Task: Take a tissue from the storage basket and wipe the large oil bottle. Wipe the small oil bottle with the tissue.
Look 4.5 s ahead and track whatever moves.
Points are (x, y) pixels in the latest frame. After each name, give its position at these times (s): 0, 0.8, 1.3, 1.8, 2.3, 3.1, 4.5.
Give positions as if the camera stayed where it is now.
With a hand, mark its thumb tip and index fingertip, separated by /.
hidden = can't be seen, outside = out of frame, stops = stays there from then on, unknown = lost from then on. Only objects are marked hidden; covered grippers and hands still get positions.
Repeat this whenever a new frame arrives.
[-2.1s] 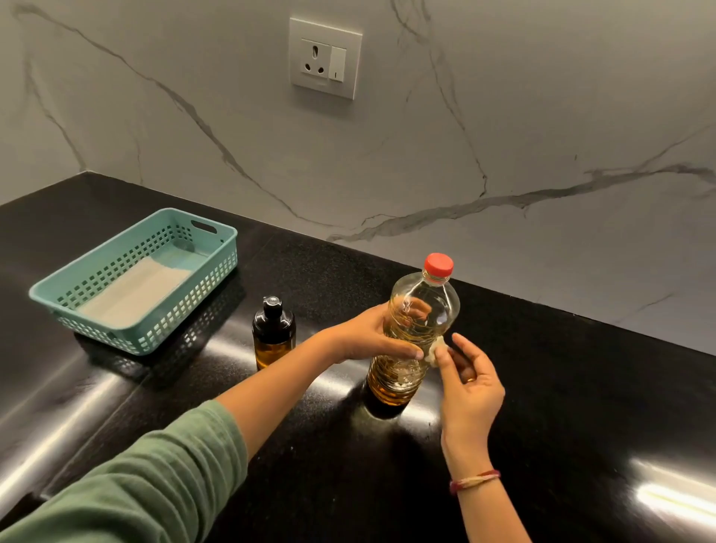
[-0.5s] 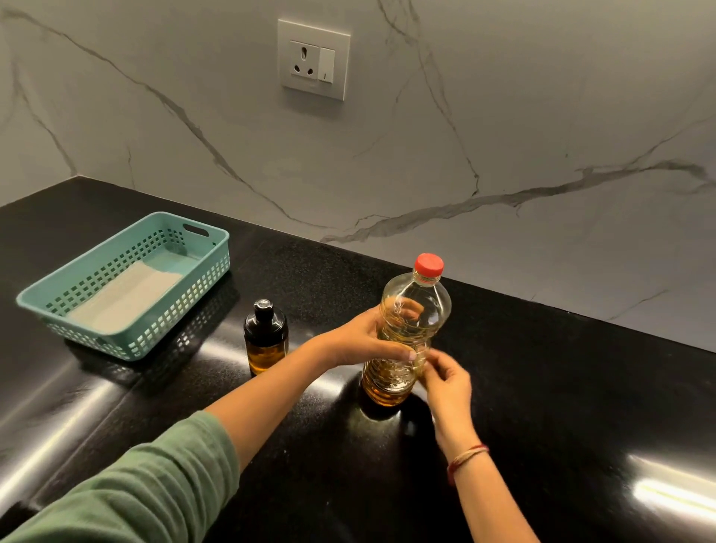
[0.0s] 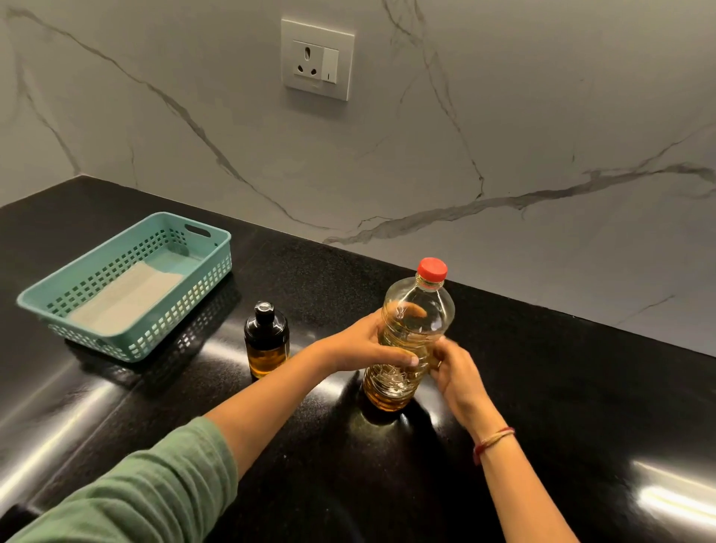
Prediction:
small crumpled white tissue: (433, 360) (421, 375) (390, 407) (422, 431) (375, 431) (286, 362) (272, 296)
left hand: (417, 361)/(425, 321) (417, 366)/(422, 324) (416, 368)/(421, 324) (418, 373)/(419, 317) (356, 382)/(350, 333) (275, 308)/(263, 269) (280, 341)/(284, 300)
right hand: (431, 333)/(405, 341) (420, 376)/(405, 362) (385, 409)/(385, 406) (421, 440)/(419, 427) (374, 435)/(370, 425) (286, 364)/(282, 353) (271, 292)/(273, 289)

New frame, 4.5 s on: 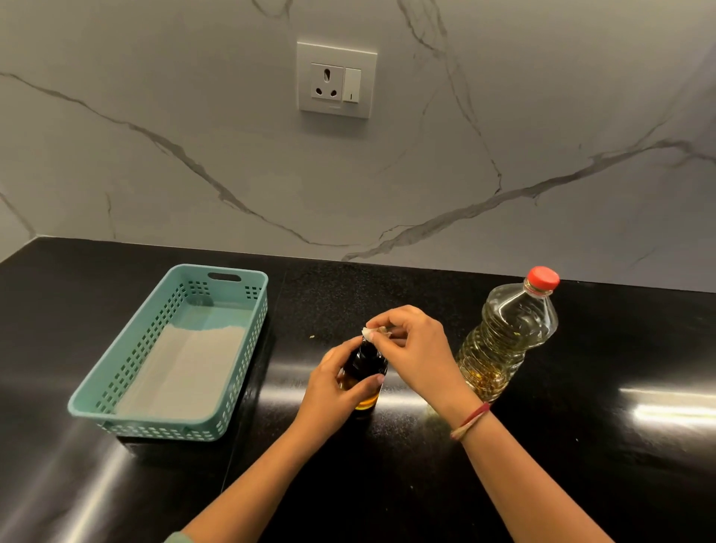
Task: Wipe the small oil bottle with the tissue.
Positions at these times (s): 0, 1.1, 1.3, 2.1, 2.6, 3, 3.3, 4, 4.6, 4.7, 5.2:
small crumpled white tissue: (369, 334) (374, 328) (382, 332) (381, 333) (399, 327) (392, 344) (379, 324) (372, 326) (381, 324) stops
left hand: (384, 376)/(370, 334) (388, 354)/(380, 327) (388, 355)/(383, 330) (389, 355)/(380, 329) (391, 355)/(379, 322) (389, 357)/(380, 330) (388, 357)/(379, 326) (391, 356)/(376, 323) (388, 358)/(375, 322) (389, 358)/(370, 316) (393, 352)/(385, 321)
right hand: (369, 330)/(366, 326) (386, 350)/(374, 333) (394, 357)/(381, 335) (394, 350)/(379, 331) (406, 329)/(397, 318) (395, 347)/(390, 336) (390, 333)/(380, 325) (386, 331)/(372, 326) (390, 332)/(377, 326) (388, 332)/(375, 326) (389, 333)/(372, 317)

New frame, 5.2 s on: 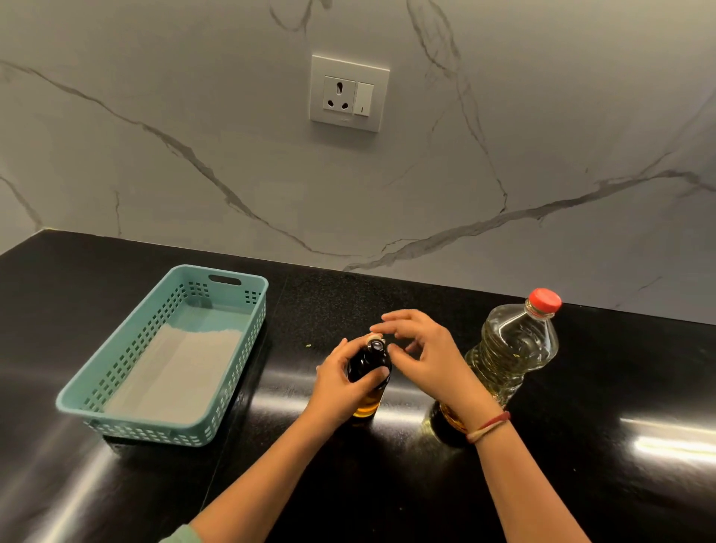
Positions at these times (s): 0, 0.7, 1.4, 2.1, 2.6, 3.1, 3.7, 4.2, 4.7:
small crumpled white tissue: (375, 336) (372, 339) (370, 340) (367, 348) (373, 361) (365, 371) (384, 360) (386, 366) (391, 361)
left hand: (389, 367)/(383, 334) (369, 337)/(373, 342) (364, 343)/(378, 336) (363, 346)/(372, 338) (367, 365)/(373, 353) (362, 375)/(368, 371) (381, 377)/(373, 345) (383, 374)/(375, 340) (383, 372)/(356, 324)
right hand: (387, 346)/(370, 329) (369, 349)/(368, 348) (370, 346)/(367, 343) (376, 345)/(373, 342) (377, 343)/(373, 338) (365, 382)/(362, 366) (392, 360)/(388, 350) (395, 364)/(387, 356) (391, 351)/(383, 345)

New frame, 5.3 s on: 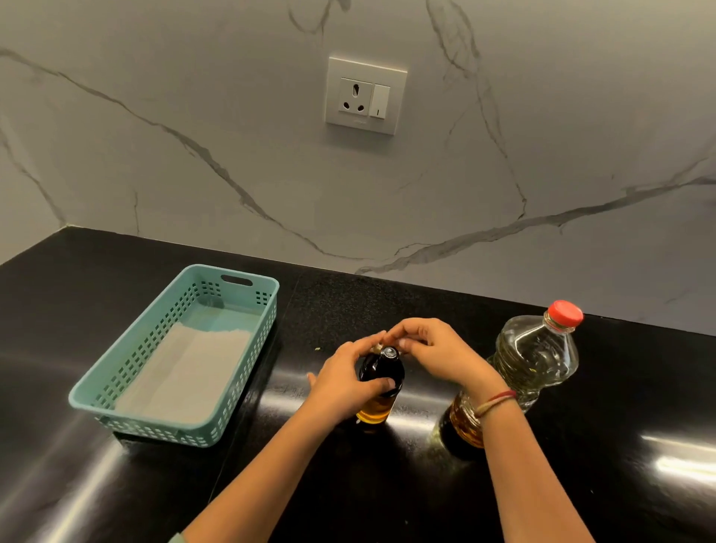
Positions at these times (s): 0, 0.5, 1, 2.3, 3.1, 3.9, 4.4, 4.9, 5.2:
small crumpled white tissue: (380, 346) (371, 361) (374, 366) (406, 369) (380, 348) stops
left hand: (400, 381)/(393, 330) (386, 383)/(378, 358) (400, 393)/(408, 388) (391, 402)/(382, 351) (389, 401)/(382, 354) (396, 402)/(385, 348) (391, 399)/(382, 344) (392, 398)/(382, 344) (392, 402)/(385, 351)
right hand: (400, 344)/(382, 340) (383, 362)/(374, 344) (384, 361)/(375, 345) (407, 371)/(400, 360) (402, 356)/(382, 347) (423, 336)/(382, 348) (419, 331)/(378, 346) (414, 336)/(378, 343) (404, 328)/(373, 339)

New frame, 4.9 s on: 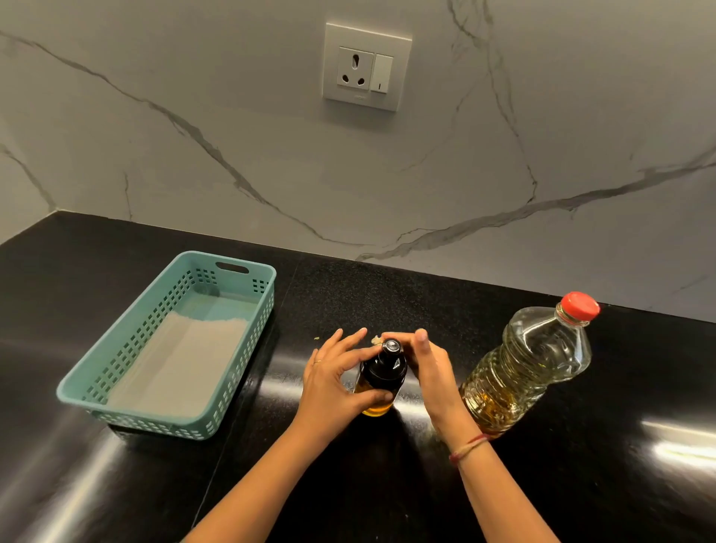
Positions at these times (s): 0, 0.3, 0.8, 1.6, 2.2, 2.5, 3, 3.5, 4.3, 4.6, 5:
small crumpled white tissue: (377, 340) (375, 340) (381, 338) (381, 335) (375, 339) (363, 364) (359, 369) (371, 392) (365, 374) (364, 371) (392, 387)
left hand: (392, 392)/(383, 336) (393, 396)/(386, 343) (392, 395)/(377, 336) (363, 330)/(386, 337) (370, 358)/(376, 330) (380, 413)/(365, 364) (359, 389)/(363, 377) (381, 422)/(374, 387) (380, 386)/(386, 345) (384, 381)/(383, 345) (389, 397)/(384, 342)
right hand: (417, 329)/(379, 334) (406, 320)/(374, 329) (388, 353)/(376, 337) (387, 347)/(375, 332) (386, 347)/(374, 333) (386, 347)/(376, 331) (384, 350)/(377, 333) (375, 408)/(372, 396) (348, 365)/(424, 311) (349, 359)/(417, 304) (382, 393)/(417, 365)

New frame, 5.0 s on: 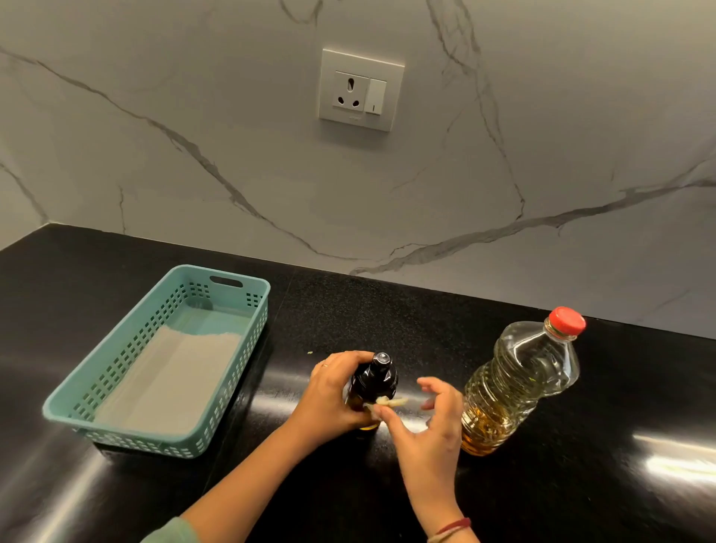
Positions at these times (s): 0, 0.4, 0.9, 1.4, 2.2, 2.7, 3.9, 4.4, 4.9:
small crumpled white tissue: (386, 402) (400, 381) (397, 396) (391, 410) hidden hidden hidden hidden hidden
left hand: (383, 412)/(377, 357) (384, 423)/(379, 353) (380, 412)/(378, 353) (382, 406)/(379, 352) (376, 399)/(377, 348) stops
right hand: (375, 408)/(410, 380) (402, 388)/(401, 373) (399, 393)/(395, 381) (387, 412)/(383, 399) (396, 389)/(393, 370) (399, 379)/(387, 359) (403, 338)/(378, 349) (425, 328)/(370, 355) (413, 318)/(359, 357)

